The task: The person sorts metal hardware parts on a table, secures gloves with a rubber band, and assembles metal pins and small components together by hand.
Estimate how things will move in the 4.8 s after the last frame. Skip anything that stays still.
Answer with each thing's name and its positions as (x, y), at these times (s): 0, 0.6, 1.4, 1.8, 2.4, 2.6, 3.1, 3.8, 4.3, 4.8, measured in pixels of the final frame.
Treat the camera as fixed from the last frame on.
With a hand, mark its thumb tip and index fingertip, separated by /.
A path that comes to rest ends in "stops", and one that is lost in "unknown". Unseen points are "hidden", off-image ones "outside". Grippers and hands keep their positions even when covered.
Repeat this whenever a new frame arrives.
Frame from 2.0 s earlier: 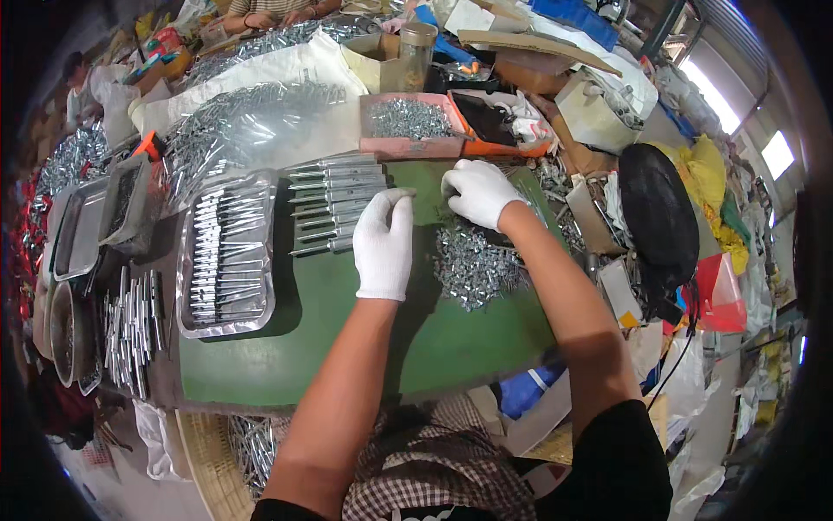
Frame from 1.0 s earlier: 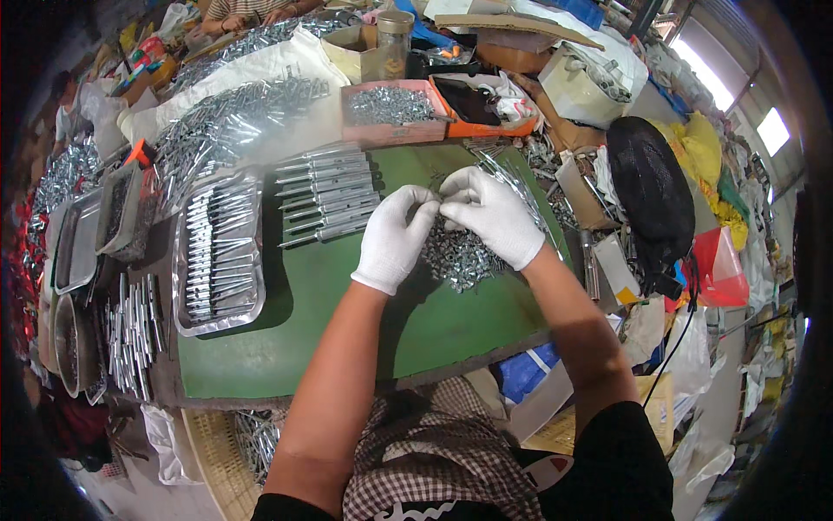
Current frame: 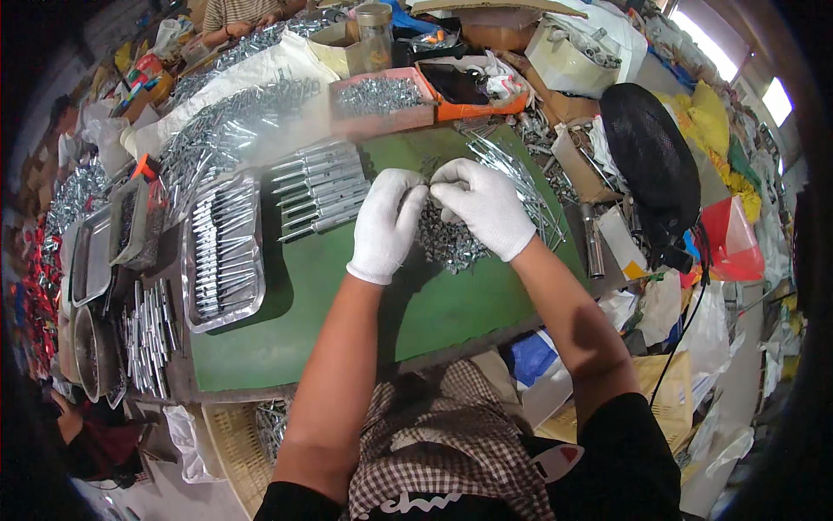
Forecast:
left hand: (419, 192)/(416, 189) (416, 220)/(413, 212) (440, 207)/(435, 201) (449, 303)/(442, 301) (451, 294)/(447, 295) (455, 295)/(450, 298) (447, 293)/(441, 289) (444, 288)/(437, 276) (429, 295)/(422, 295) (445, 311)/(439, 307)
right hand: (434, 190)/(435, 188) (455, 198)/(461, 192) (457, 207)/(457, 199) (466, 305)/(469, 292) (464, 299)/(468, 286) (468, 298)/(470, 287) (478, 294)/(469, 277) (487, 276)/(485, 264) (476, 239)/(475, 229) (464, 314)/(464, 304)

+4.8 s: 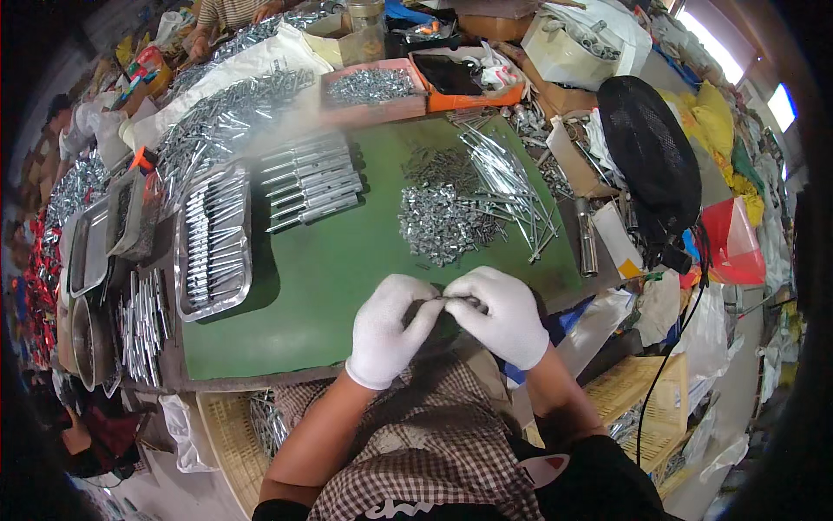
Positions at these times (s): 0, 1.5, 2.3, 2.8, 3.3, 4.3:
white work glove: hidden hidden hidden hidden (605, 136) (321, 319)
left hand: (432, 303)/(426, 298) (448, 375)/(464, 360) (424, 375)/(447, 363) (391, 335)/(405, 315) (404, 336)/(412, 315) (346, 355)/(325, 349)
right hand: (450, 306)/(451, 297) (674, 160)/(703, 146) (676, 136)/(677, 126) (608, 152)/(608, 141) (613, 121)/(612, 118) (341, 353)/(345, 337)

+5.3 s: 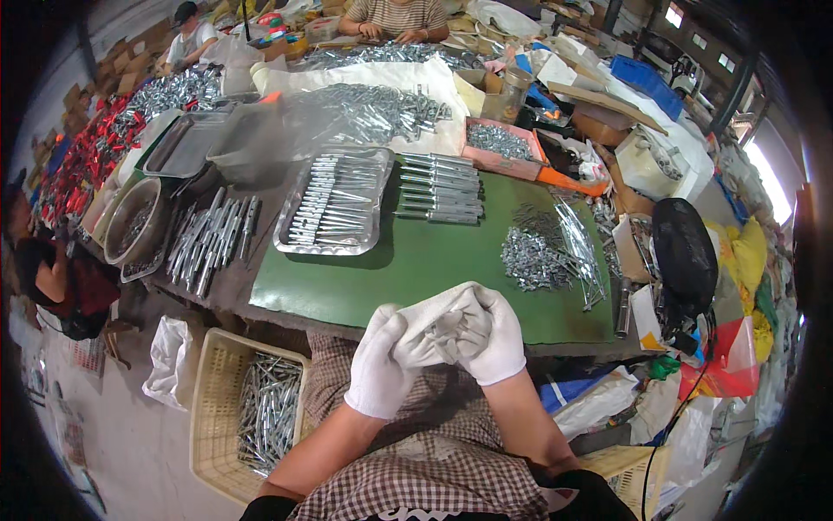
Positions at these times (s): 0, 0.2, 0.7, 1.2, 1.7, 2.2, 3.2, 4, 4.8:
white work glove: (439, 328) (444, 325) (442, 325) (458, 321) (429, 306) (430, 311) (443, 309) (429, 293) (377, 306)
white work glove with red cuff: hidden hidden hidden hidden hidden hidden (560, 256) (428, 333) (375, 324)
left hand: (395, 317)/(407, 314) (397, 316)/(411, 311) (392, 307)/(421, 294) (433, 328)/(428, 301) (425, 308)/(421, 287) (428, 307)/(422, 287) (440, 311)/(430, 274) (425, 329)/(422, 316) (362, 292)/(372, 314)
right hand: (477, 286)/(454, 284) (480, 285)/(456, 283) (464, 294)/(449, 290) (476, 297)/(463, 292) (568, 282)/(571, 281) (648, 238)/(651, 232) (587, 232)/(576, 227) (461, 324)/(464, 310) (396, 386)/(400, 375)

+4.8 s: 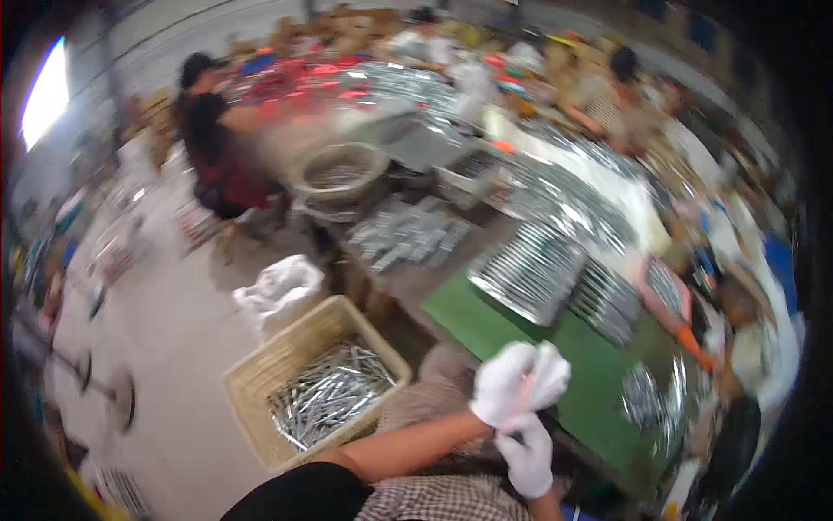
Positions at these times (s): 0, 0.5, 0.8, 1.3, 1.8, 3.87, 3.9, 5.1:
white work glove: (547, 373) (569, 395) (536, 391) (534, 405) (615, 443) (727, 411) stops
white work glove with red cuff: (536, 384) (555, 412) (528, 399) (527, 407) (608, 443) (727, 411) stops
row of metal tubes with pins: (605, 302) (605, 302) (605, 302) (605, 302) (605, 302) (588, 353) stops
left hand: (532, 356)/(527, 377) (536, 429)/(543, 400) (537, 417)/(530, 379) (515, 417)/(529, 401) (533, 381)/(548, 371) (620, 322)/(608, 318) (619, 324)/(607, 320) (615, 325)/(622, 318)
right hand: (502, 438)/(511, 432) (551, 422)/(555, 410) (523, 431)/(518, 420) (543, 425)/(552, 400) (604, 456)/(612, 449) (642, 450)/(649, 444) (645, 446)/(652, 440) (608, 448)/(612, 445)

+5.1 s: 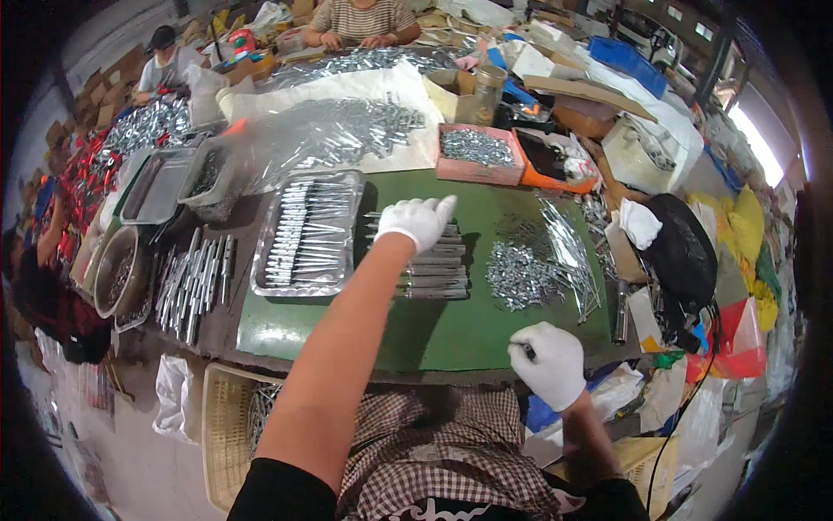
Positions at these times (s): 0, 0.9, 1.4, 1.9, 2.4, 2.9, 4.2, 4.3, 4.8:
row of metal tubes with pins: (427, 260) (425, 240) stops
metal tube with pin: (427, 294) (436, 293) (462, 331) (471, 354) (470, 346) (468, 345) (493, 358) stops
small dark metal tool: (528, 350) (527, 348) (509, 338) (502, 346) (516, 335) (457, 207) (542, 305) (534, 306) (522, 331)
left hand: (436, 216)/(443, 202) (437, 309)/(431, 297) (445, 349)/(454, 323) (454, 364)/(471, 337) (450, 357)/(465, 340) (449, 358)/(460, 344) (470, 367)/(483, 354) stops
right hand: (515, 347)/(518, 341) (512, 351)/(515, 344) (507, 341)/(490, 334) (485, 353)/(482, 350) (497, 337)/(497, 326) (457, 222)/(462, 217) (533, 309)/(538, 300) (525, 308)/(529, 298) (525, 332)/(524, 327)

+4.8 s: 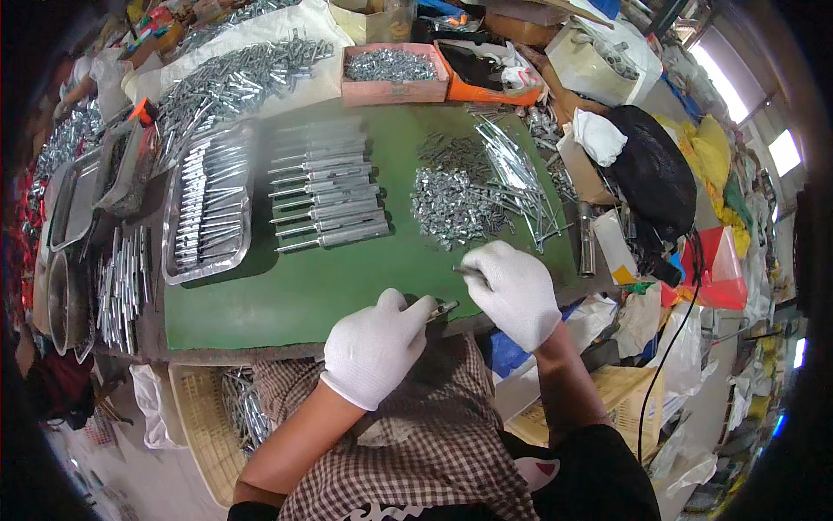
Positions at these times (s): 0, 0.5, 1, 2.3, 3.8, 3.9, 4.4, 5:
metal tube with pin: (439, 310) (436, 309) (433, 309) (417, 317) (378, 246) (381, 255) (412, 315) (423, 323)
metal tube with pin: (342, 236) (342, 236) (342, 236) (342, 236) (342, 236) (348, 221) (423, 301) (429, 310)
small dark metal tool: (470, 274) (460, 310) (453, 311) hidden (450, 280) (449, 281) (454, 283) (455, 293)
left hand: (416, 326)/(427, 306) (422, 327)/(423, 313) (419, 330)/(426, 316) (411, 333)/(409, 307) (374, 261)/(368, 242) (370, 268)/(363, 249) (392, 324)/(402, 289) (396, 326)/(413, 307)
right hand: (473, 275)/(472, 268) (456, 314)/(450, 299) (451, 316)/(448, 302) (446, 287)/(446, 297) (436, 287)/(425, 277) (435, 288)/(426, 278) (442, 293)/(423, 290) (440, 301)/(444, 307)

